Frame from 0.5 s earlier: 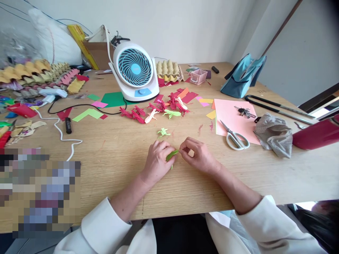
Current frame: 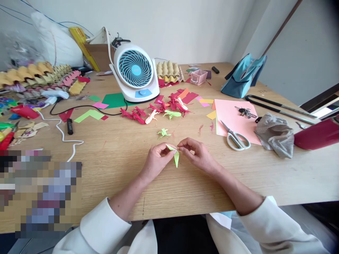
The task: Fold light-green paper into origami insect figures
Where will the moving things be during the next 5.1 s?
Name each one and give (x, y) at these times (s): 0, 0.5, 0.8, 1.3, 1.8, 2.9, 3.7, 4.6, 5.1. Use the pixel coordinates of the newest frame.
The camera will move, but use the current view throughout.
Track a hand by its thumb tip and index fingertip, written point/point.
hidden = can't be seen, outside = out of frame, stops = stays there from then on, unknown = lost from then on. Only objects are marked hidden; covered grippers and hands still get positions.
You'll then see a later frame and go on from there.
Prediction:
light-green folded paper: (175, 155) (174, 154) (177, 155) (183, 158) (183, 160) (177, 160) (177, 155) (180, 153) (179, 150)
right hand: (181, 148)/(179, 149) (177, 158)/(176, 149) (179, 153)/(177, 147) (181, 150)/(181, 146) (181, 151)/(180, 148) (177, 155)/(179, 152) (179, 148)/(179, 150) (179, 150)/(179, 152) (180, 146)/(182, 149)

